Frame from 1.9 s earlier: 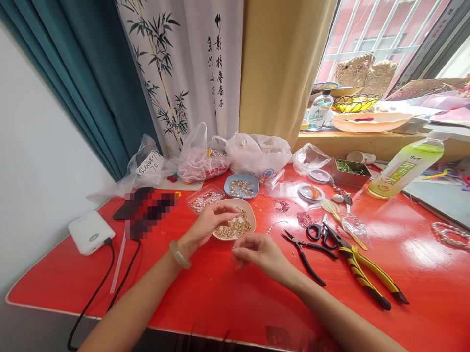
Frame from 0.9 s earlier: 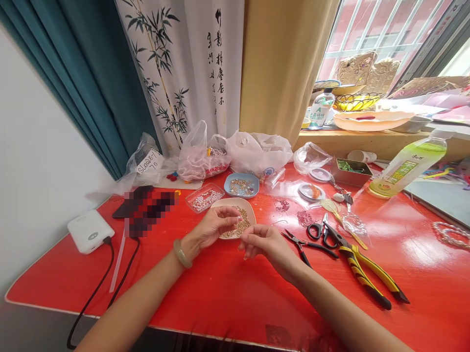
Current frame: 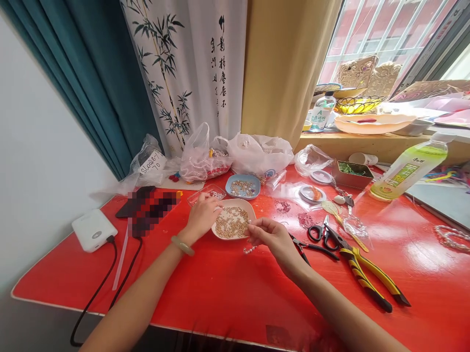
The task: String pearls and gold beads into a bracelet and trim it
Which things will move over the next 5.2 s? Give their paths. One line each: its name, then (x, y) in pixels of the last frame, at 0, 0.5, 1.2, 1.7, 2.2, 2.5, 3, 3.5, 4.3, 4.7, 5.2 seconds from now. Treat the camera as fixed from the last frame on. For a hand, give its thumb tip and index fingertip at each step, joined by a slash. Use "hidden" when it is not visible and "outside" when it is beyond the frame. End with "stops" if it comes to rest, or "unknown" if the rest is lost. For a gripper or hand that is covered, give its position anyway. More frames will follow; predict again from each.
left hand: (223, 210)/(226, 210) (232, 229)/(234, 229) (241, 219)/(240, 220) (242, 221)/(241, 221) (242, 220)/(241, 220) (243, 222)/(241, 220) (220, 206)/(225, 206) (224, 211)/(225, 212) (224, 210)/(225, 212) (240, 217)/(239, 213) (241, 219)/(242, 217)
right hand: (248, 225)/(249, 232) (248, 226)/(248, 232) (243, 234)/(244, 242) (243, 235)/(245, 242) (244, 237)/(246, 243) (244, 237)/(246, 242) (245, 230)/(246, 235) (243, 232)/(246, 238) (243, 232)/(245, 238) (245, 233)/(247, 240) (245, 235)/(246, 243)

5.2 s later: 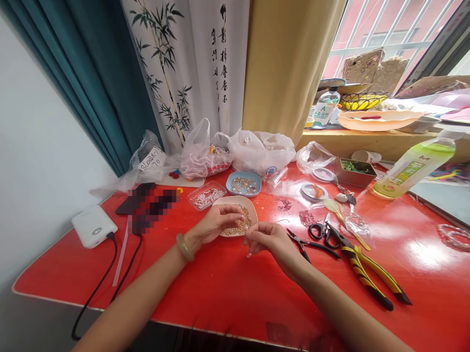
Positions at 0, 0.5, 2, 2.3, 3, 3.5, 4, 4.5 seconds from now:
pearl and gold bead strand: (250, 253) (250, 254) (253, 245) (251, 249) (248, 254) stops
left hand: (242, 217)/(243, 215) (242, 221)/(242, 219) (236, 229)/(237, 232) (239, 218)/(239, 221) (242, 217)/(243, 216) stops
right hand: (246, 233)/(247, 241) (244, 234)/(247, 242) (253, 220)/(253, 225) (249, 225)/(250, 229) (241, 233)/(244, 241) (243, 232)/(246, 242) (243, 233)/(246, 242) (243, 231)/(245, 237)

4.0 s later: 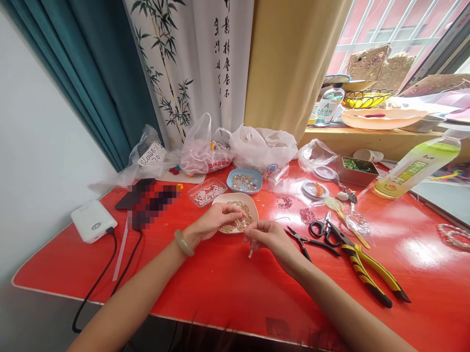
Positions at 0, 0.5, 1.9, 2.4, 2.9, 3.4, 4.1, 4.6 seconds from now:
pearl and gold bead strand: (250, 251) (250, 249) (254, 236) (251, 211) (239, 209) (236, 204) (238, 201) (239, 201)
left hand: (244, 216)/(246, 218) (244, 213)/(244, 216) (252, 223)/(254, 222) (231, 180)/(230, 183) (219, 176)/(217, 177) (214, 178)/(212, 179) stops
right hand: (244, 229)/(247, 239) (245, 228)/(246, 234) (251, 224)/(250, 235) (258, 216)/(252, 225) (257, 219)/(253, 223) (257, 226)/(251, 223) (267, 228)/(250, 224) (270, 226)/(255, 218)

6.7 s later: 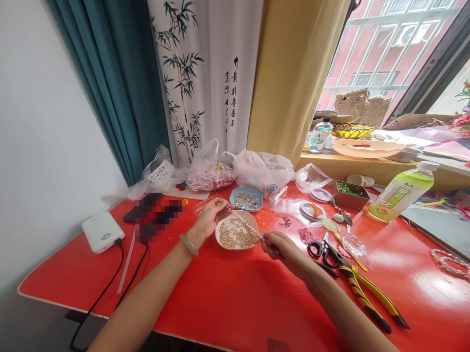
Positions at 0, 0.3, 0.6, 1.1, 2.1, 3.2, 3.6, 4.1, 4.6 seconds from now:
pearl and gold bead strand: (246, 224) (246, 224) (247, 225) (248, 224) (251, 225) (252, 227) (255, 230) (258, 234) (261, 236)
left hand: (228, 203)/(226, 204) (228, 203)/(226, 205) (229, 204)/(227, 206) (230, 204)/(228, 207) (233, 205)/(230, 208) (236, 208)/(233, 210) (239, 209)/(234, 212) stops

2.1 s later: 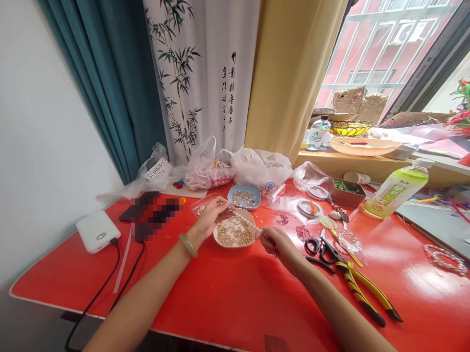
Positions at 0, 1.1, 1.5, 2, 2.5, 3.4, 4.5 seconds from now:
pearl and gold bead strand: (248, 223) (250, 225) (253, 228) (255, 232) (259, 233) (272, 249) (273, 256)
left hand: (230, 203)/(227, 206) (234, 205)/(230, 208) (236, 207)/(231, 210) (238, 208)/(233, 211) (239, 209)/(234, 212) (244, 213)/(239, 217) (246, 215)/(240, 219)

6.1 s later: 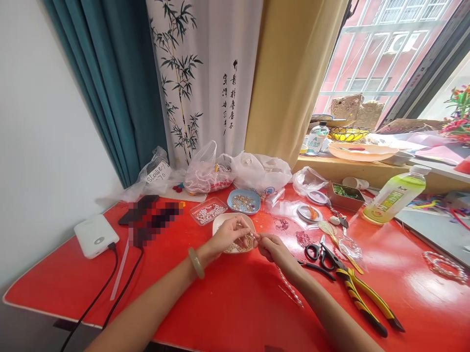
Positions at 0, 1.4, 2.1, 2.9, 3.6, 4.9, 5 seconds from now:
left hand: (254, 228)/(246, 231) (246, 221)/(245, 226) (252, 232)/(248, 231) (252, 233)/(249, 231) (232, 219)/(231, 218) (255, 231)/(255, 234) (254, 229)/(252, 232)
right hand: (260, 242)/(257, 248) (260, 236)/(256, 251) (253, 236)/(253, 242) (253, 238)/(253, 242) (260, 235)/(260, 239) (256, 235)/(253, 243) (257, 235)/(253, 242)

